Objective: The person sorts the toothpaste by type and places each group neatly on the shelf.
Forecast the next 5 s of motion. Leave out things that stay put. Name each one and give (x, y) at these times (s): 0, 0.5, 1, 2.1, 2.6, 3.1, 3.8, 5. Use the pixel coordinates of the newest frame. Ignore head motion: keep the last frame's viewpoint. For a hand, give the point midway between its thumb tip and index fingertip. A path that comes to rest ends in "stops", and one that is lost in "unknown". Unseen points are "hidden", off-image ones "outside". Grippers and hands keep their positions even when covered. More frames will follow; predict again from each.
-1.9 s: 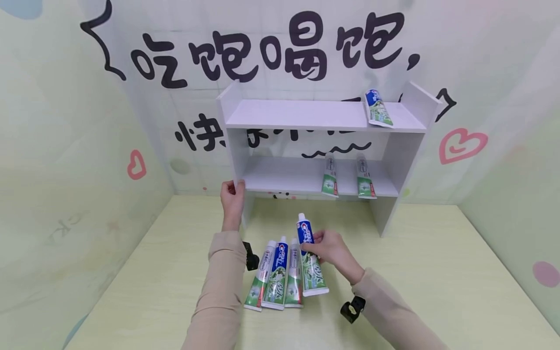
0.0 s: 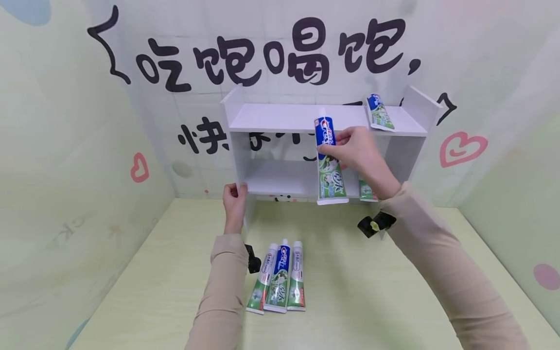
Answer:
blue and green Crest toothpaste tube: (328, 157) (335, 131) (340, 114) stops
right hand: (316, 147) (324, 120) (328, 105) (326, 102) (326, 107) (325, 108) (328, 97) (333, 123)

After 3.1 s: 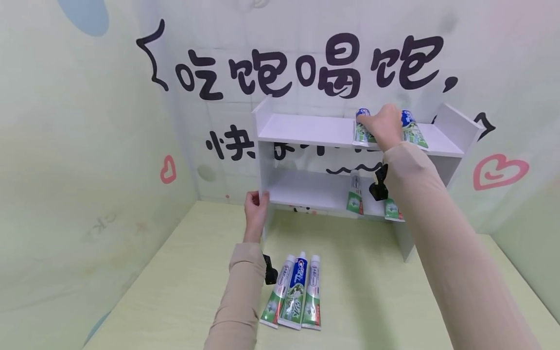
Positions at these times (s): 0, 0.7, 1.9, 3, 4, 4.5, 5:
right hand: (355, 121) (359, 110) (365, 137) (340, 213) (313, 253) (306, 271) (303, 279)

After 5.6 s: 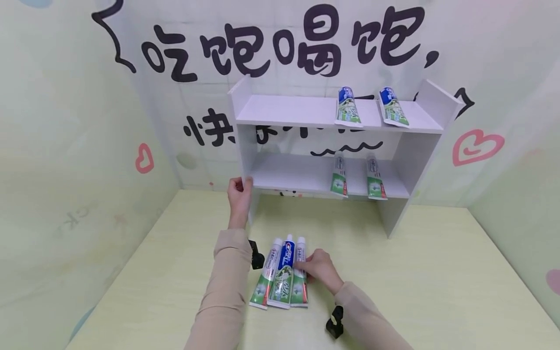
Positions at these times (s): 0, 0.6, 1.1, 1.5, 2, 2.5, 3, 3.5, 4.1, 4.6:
white and green toothpaste tube: (300, 272) (305, 267) (306, 252) (306, 238) (308, 209) (309, 193) (312, 175) (314, 164) (310, 163) (308, 164)
right hand: (289, 267) (295, 259) (295, 242) (295, 229) (299, 203) (302, 188) (305, 167) (306, 154) (303, 156) (300, 158)

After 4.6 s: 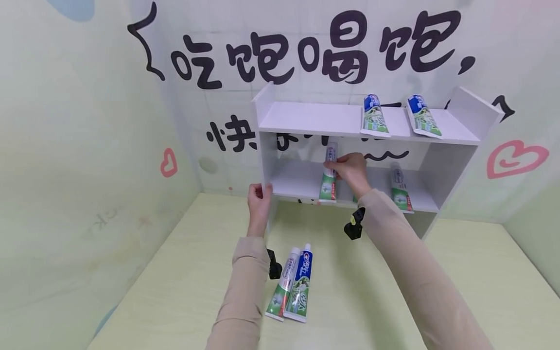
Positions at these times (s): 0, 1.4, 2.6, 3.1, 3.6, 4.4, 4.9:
right hand: (321, 165) (321, 175) (319, 176) (315, 192) (308, 211) (301, 248) (298, 261)

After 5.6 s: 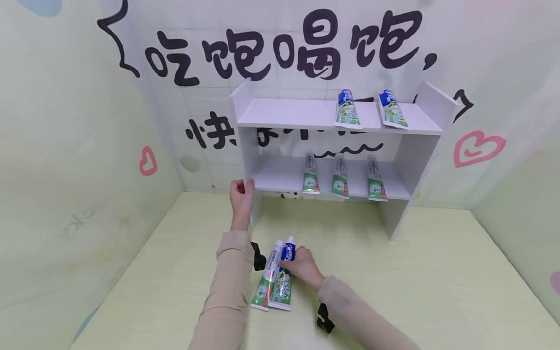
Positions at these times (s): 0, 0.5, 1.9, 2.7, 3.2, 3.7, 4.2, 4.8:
blue and green Crest toothpaste tube: (284, 274) (285, 274) (302, 252) (301, 246) (297, 237) (296, 221) (298, 199) (298, 170)
right hand: (275, 260) (276, 259) (294, 238) (290, 230) (286, 221) (285, 204) (288, 183) (287, 153)

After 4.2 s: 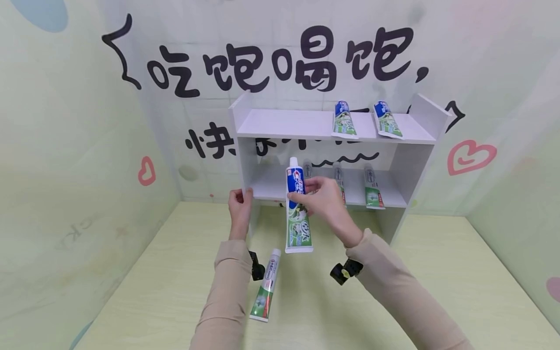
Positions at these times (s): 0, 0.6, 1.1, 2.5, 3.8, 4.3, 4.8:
blue and green Crest toothpaste tube: (297, 206) (297, 178) (299, 160) (298, 109) (299, 121) stops
right hand: (287, 191) (286, 161) (289, 145) (289, 95) (292, 109) (294, 93) (288, 95)

